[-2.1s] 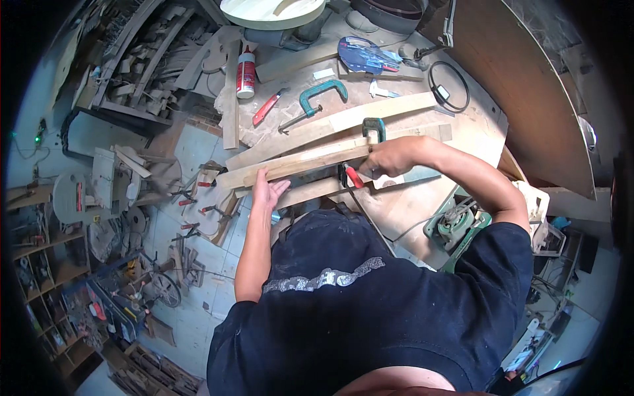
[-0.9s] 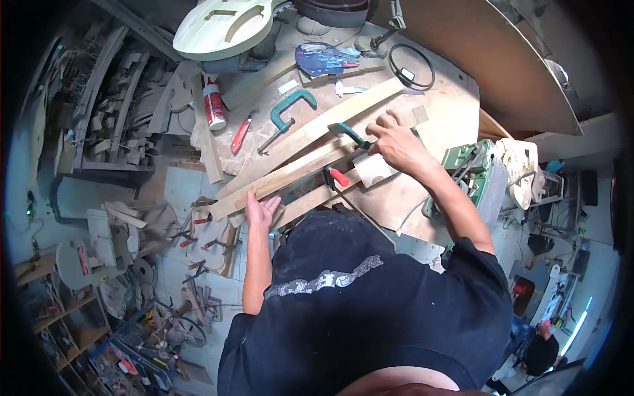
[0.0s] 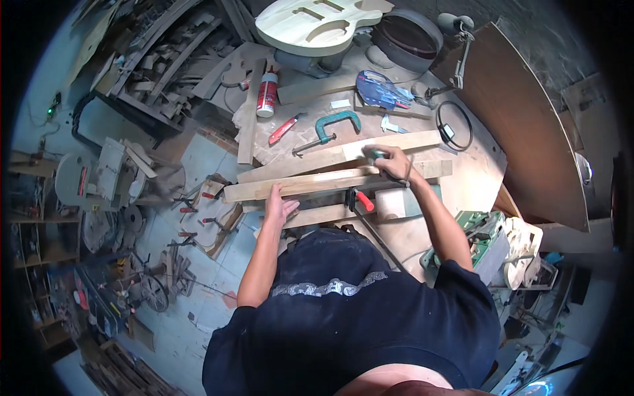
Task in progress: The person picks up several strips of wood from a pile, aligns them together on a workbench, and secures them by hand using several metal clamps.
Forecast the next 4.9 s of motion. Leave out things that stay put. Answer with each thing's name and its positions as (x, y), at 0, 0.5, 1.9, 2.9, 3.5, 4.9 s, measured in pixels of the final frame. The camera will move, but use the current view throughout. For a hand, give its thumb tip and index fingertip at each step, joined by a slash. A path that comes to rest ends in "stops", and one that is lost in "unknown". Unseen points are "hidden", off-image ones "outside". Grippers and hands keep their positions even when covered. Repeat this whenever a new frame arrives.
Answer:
teal C-clamp: (377, 155) hidden (325, 130) stops
red-handled bar clamp: (360, 206) (360, 206) (369, 198) (373, 194) (362, 205) (375, 191)
thin wooden strip: (327, 178) (330, 178) (332, 171) (331, 172) (324, 175) (335, 168)
left hand: (280, 183)/(287, 188) (281, 177)/(285, 181) (279, 161)/(280, 170) (278, 162)/(283, 171) (277, 168)/(282, 178) (283, 159)/(291, 168)
right hand: (376, 166)/(366, 152) (343, 110)/(346, 108) (347, 166)/(360, 181) (347, 164)/(359, 178) (339, 181)/(354, 186) (377, 185)/(376, 172)

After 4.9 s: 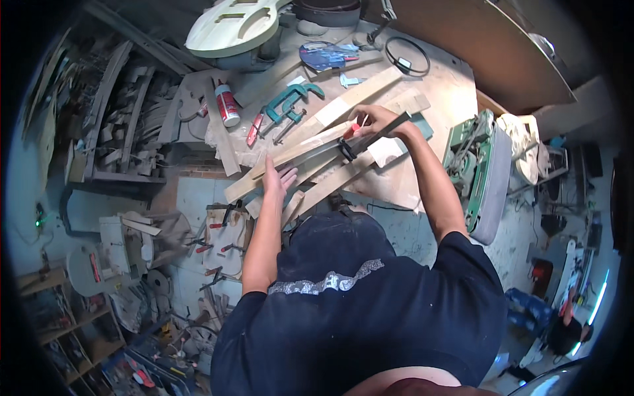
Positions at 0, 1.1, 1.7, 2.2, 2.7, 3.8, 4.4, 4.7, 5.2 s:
red-handled bar clamp: (363, 140) (360, 146) (350, 88) (306, 83) stops
thin wooden strip: (317, 142) (318, 153) (313, 154) (310, 153) (334, 132) (396, 82) (369, 69) (331, 80) (323, 85)
long angled wooden neck blank: (325, 146) (327, 155) (327, 153) (326, 156) (322, 154) (329, 82) (329, 129) (326, 134) (335, 136)
left hand: (267, 155)/(278, 162) (263, 156)/(275, 164) (263, 160)/(275, 167) (264, 160)/(276, 169) (251, 171)/(274, 172) (207, 73)/(218, 70) (215, 154)/(213, 139) (215, 168)/(219, 161) (225, 181)/(234, 177)
right hand: (362, 135)/(356, 124) (357, 159)/(350, 150) (340, 108)/(335, 107) (300, 150)/(298, 137) (292, 150)/(304, 141) (398, 68)/(397, 73) (451, 53)/(442, 62) (405, 54)/(393, 60) (418, 109)/(415, 112)

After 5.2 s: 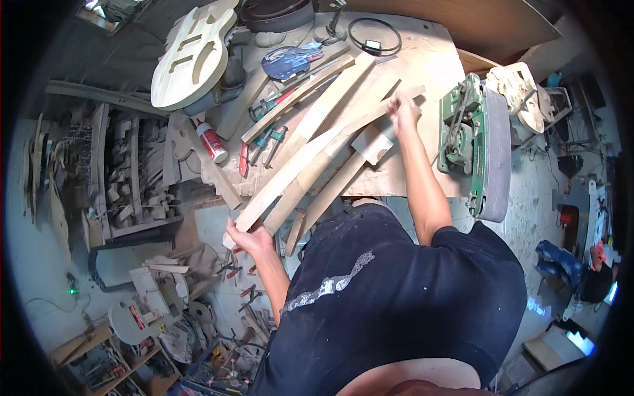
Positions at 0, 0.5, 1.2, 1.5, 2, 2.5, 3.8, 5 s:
long angled wooden neck blank: (317, 148) (323, 185) (300, 208) (296, 221) (264, 281) (230, 280) (327, 170) (316, 144)
short wooden block: (294, 232) (294, 232) (294, 232) (294, 232) (294, 232) (294, 232) hidden (225, 211)
left hand: (227, 220)/(235, 213) (254, 244)/(241, 222) (236, 258)/(235, 236) (233, 254)/(240, 238) (176, 251)/(187, 240) (65, 299)/(65, 248) (291, 248)/(284, 243) (245, 226)/(234, 227)
right hand: (396, 92)/(394, 96) (369, 135)/(354, 133) (353, 158)/(326, 152) (365, 175)/(332, 169) (306, 279)/(284, 242) (306, 332)/(288, 305) (357, 125)/(347, 123) (315, 146)/(324, 158)

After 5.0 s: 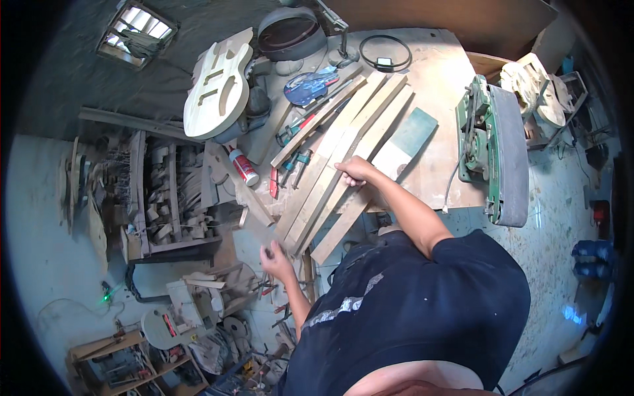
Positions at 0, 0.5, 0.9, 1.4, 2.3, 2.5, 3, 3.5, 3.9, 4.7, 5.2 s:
long angled wooden neck blank: (335, 164) (354, 143) (354, 143) (340, 156) (339, 172) stops
long tapered wooden neck blank: (354, 162) (354, 162) (354, 162) (354, 162) (355, 183) (358, 184) (358, 185) (360, 180) (353, 174) (357, 181) (361, 181)
paddle-shaped guitar neck template: (363, 198) (363, 198) (363, 198) (363, 198) (386, 199) stops
short wooden block: (257, 230) (291, 131) (290, 111) stops
left hand: (273, 242)/(264, 244) (292, 141)/(287, 144) (322, 180)/(316, 185) (317, 227)/(296, 221) (302, 253)/(309, 257) (312, 257)/(317, 261) (314, 258)/(314, 262) (310, 256)/(312, 261) (304, 255)/(307, 259) (308, 254)/(304, 257) (322, 249)/(315, 249)
right hand: (337, 166)/(346, 177) (405, 180)/(407, 193) (389, 184)/(386, 193) (393, 184)/(389, 187) (392, 188)/(394, 195) (392, 190)/(395, 200) (385, 182)/(391, 192) (370, 160)/(375, 171) (365, 162)/(372, 172) (377, 176)/(381, 185) (381, 215)/(384, 223)

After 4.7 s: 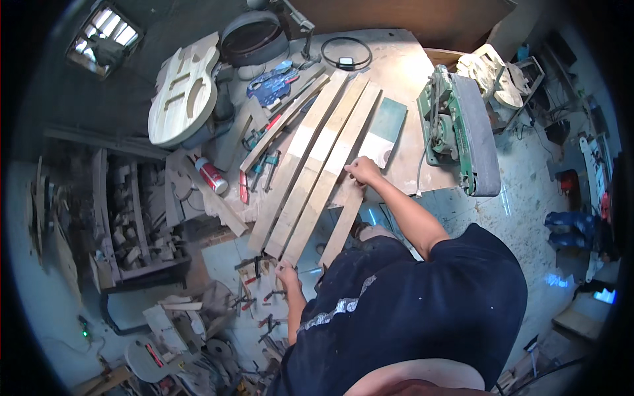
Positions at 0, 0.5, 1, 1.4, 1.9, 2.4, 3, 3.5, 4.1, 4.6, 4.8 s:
left hand: (285, 258)/(281, 262) (299, 251)/(291, 252) (291, 260)/(287, 260) (291, 291)/(292, 293) (314, 310)/(313, 311) (300, 291)/(301, 292) (281, 291)/(284, 294) (280, 283)/(283, 285) (281, 284)/(282, 286) (282, 274)/(284, 271) (293, 263)/(297, 260)
right hand: (349, 169)/(354, 177) (356, 207)/(360, 215) (354, 217)/(357, 223) (370, 223)/(376, 226) (402, 246)/(407, 248) (403, 240)/(409, 242) (380, 253)/(384, 254) (384, 256)/(390, 259) (381, 256)/(386, 259) (382, 267)/(386, 271) (382, 268)/(387, 271)

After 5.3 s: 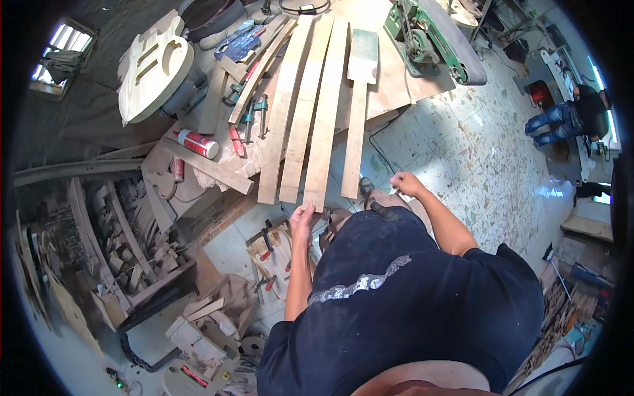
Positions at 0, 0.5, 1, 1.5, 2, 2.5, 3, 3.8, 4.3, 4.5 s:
long tapered wooden neck blank: (326, 121) (333, 114) (330, 121) (324, 125) (326, 124) (327, 123) (326, 126) (321, 134) stops
paddle-shaped guitar neck template: (358, 117) (358, 117) (358, 117) (358, 117) (358, 117) (358, 117) (358, 117) (344, 135) stops
left hand: (311, 205)/(313, 205) (315, 200)/(326, 197) (310, 204)/(321, 200) (305, 207)/(303, 201) (297, 208)/(296, 203) (287, 197)/(286, 194) (291, 204)/(278, 204) (301, 255)/(295, 253) stops
right hand: (390, 180)/(393, 184) (354, 136)/(344, 147) (334, 152)/(333, 159) (321, 162)/(320, 168) (324, 162)/(322, 168) (328, 163)/(328, 168) (328, 162)/(328, 167) (338, 181)/(339, 181) (338, 177)/(338, 178) (338, 174)/(338, 176)

